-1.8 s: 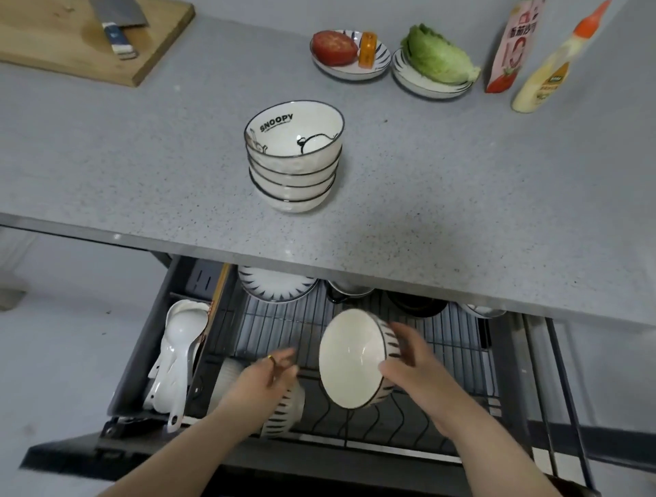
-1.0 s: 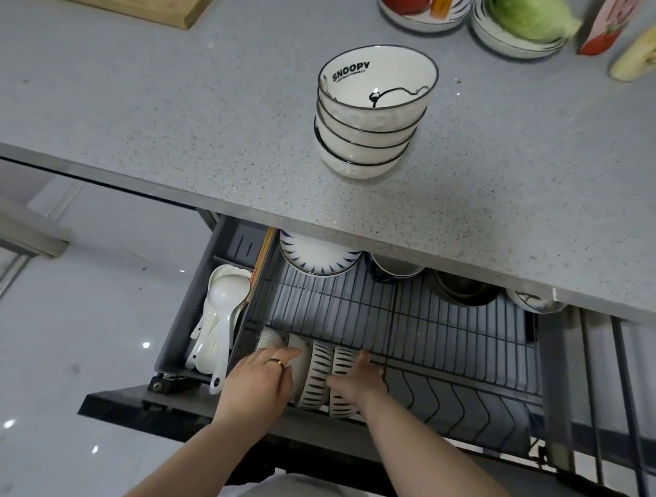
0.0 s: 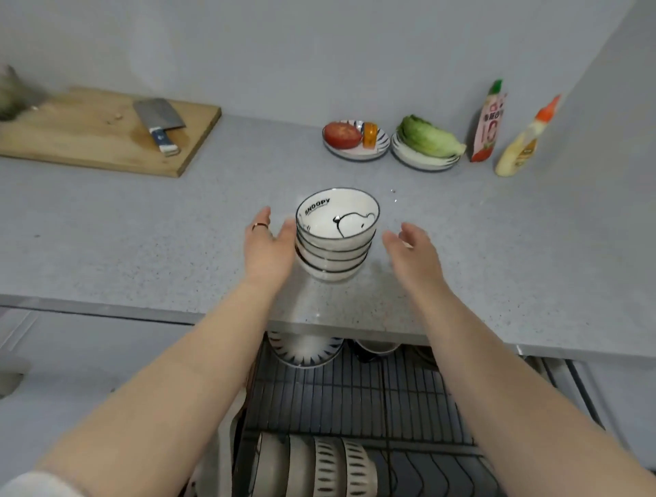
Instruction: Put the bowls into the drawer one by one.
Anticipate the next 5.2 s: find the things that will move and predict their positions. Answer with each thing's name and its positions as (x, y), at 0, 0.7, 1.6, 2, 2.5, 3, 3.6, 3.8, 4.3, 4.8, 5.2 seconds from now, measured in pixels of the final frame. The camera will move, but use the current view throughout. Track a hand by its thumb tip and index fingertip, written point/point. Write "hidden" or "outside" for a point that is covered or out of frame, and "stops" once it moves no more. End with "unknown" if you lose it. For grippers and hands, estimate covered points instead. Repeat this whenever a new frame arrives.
white Snoopy bowl with lettering: (337, 218) (365, 208) (434, 458) (418, 474) (407, 480) (409, 479) (416, 475) stops
Snoopy bowl with brown doghouse picture: (335, 254) (335, 254) (335, 254) (335, 254) (335, 254) (335, 254) (335, 254) (335, 254) (340, 224) (344, 219) (389, 212)
left hand: (287, 216)/(269, 205) (334, 201)/(318, 174) (372, 465)/(372, 449) (377, 480)/(378, 484) (362, 473)/(366, 460) (362, 467)/(364, 454) (313, 301)/(316, 290) (303, 249)/(281, 238) (306, 231)/(289, 224) (322, 234)/(290, 222) (361, 231)/(329, 198)
right hand: (386, 228)/(398, 220) (397, 209)/(395, 197) (426, 462)/(432, 424) (396, 478)/(415, 440) (381, 484)/(413, 444) (385, 477)/(415, 441) (409, 295)/(400, 300) (375, 234)/(381, 221) (350, 224)/(352, 212) (364, 226)/(369, 205) (400, 221)/(395, 204)

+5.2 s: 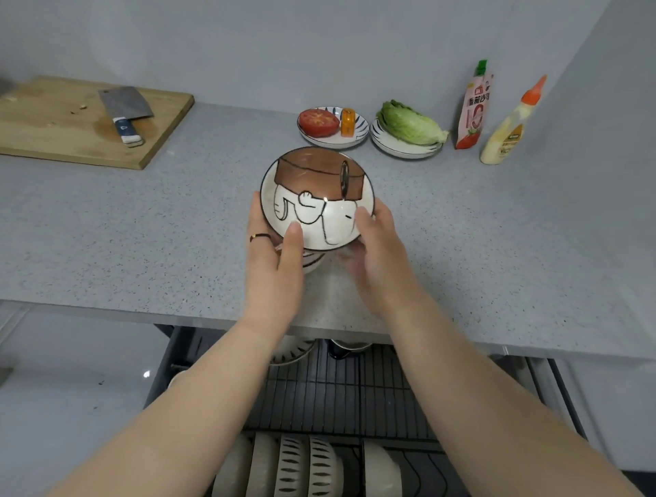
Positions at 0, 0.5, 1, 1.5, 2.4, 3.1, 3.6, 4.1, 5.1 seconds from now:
white Snoopy bowl with lettering: (381, 470) (381, 470) (381, 470) (381, 470) (373, 476) (402, 478) (406, 474) (398, 476) (400, 477)
Snoopy bowl with brown doghouse picture: (317, 199) (460, 395) (439, 465) (429, 477) (440, 478) stops
half-brown Snoopy bowl: (312, 258) (312, 258) (312, 258) (312, 258) (312, 258) (312, 258) (312, 258) (312, 258) (287, 224)
left hand: (296, 221)/(266, 184) (398, 403)/(392, 368) (359, 463)/(357, 440) (346, 464)/(348, 445) (321, 468)/(327, 457) (296, 468)/(307, 458) (295, 462)/(302, 451) (291, 457)/(300, 447) (251, 233)/(238, 222)
right hand: (347, 209)/(344, 190) (461, 392)/(469, 353) (418, 454)/(439, 415) (411, 469)/(433, 438) (353, 471)/(384, 429) (376, 465)/(406, 436) (380, 461)/(412, 430) (389, 455)/(400, 438) (308, 229)/(316, 227)

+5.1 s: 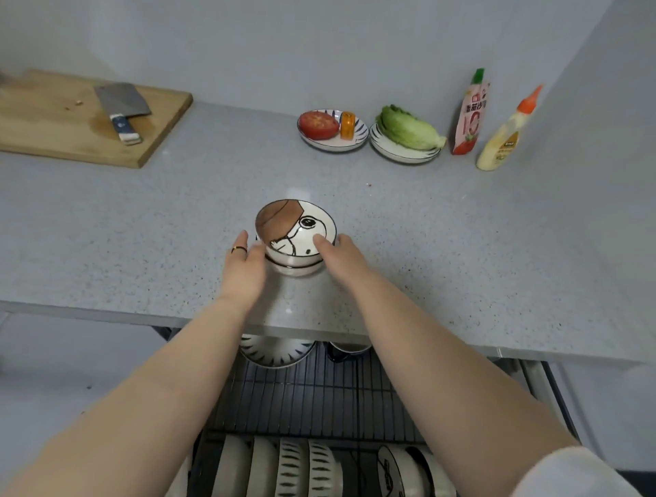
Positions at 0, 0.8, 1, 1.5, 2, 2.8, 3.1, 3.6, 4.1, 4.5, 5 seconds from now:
half-brown Snoopy bowl: (295, 231) (325, 223) (394, 301) (512, 450) (469, 487) (476, 489) stops
white bowl with Snoopy face: (296, 270) (296, 270) (296, 270) (296, 270) (296, 270) (296, 270) (296, 270) (311, 250) (501, 381) (542, 478) (501, 491)
left hand: (258, 239)/(244, 227) (293, 259)/(277, 208) (353, 332)/(356, 281) (432, 486)/(433, 471) outside (349, 398)/(368, 401) (275, 289)/(271, 282) (292, 265)/(294, 250) (449, 385)/(465, 373) outside/(465, 489) outside
right hand: (315, 236)/(322, 233) (343, 243)/(370, 205) (418, 323)/(415, 273) (507, 455)/(513, 418) (450, 490)/(462, 448) (454, 422)/(460, 441) (369, 295)/(358, 288) (338, 252)/(331, 246) (568, 409)/(500, 358) (524, 477)/(526, 429) (480, 490)/(487, 444)

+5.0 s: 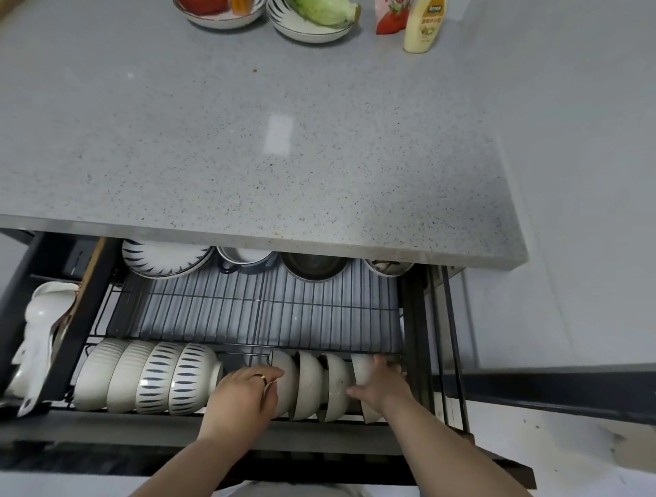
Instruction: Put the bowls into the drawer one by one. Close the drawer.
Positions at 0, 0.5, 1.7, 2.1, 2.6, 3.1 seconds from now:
white bowl with Snoopy face: (366, 387) (363, 388) (301, 476) (301, 476) (301, 476) hidden
pull-out dish rack drawer: (228, 338) (228, 338) (197, 357) (200, 326) (226, 270) (225, 262)
left hand: (270, 412)/(281, 394) (265, 402)/(275, 397) (62, 468)/(39, 487) (80, 413)/(79, 411) (128, 288)/(128, 285) (137, 242)/(129, 235)
right hand: (346, 387)/(372, 349) (345, 389)/(369, 367) outside (257, 438)/(249, 441) (282, 315)/(291, 302) (286, 275)/(291, 255)

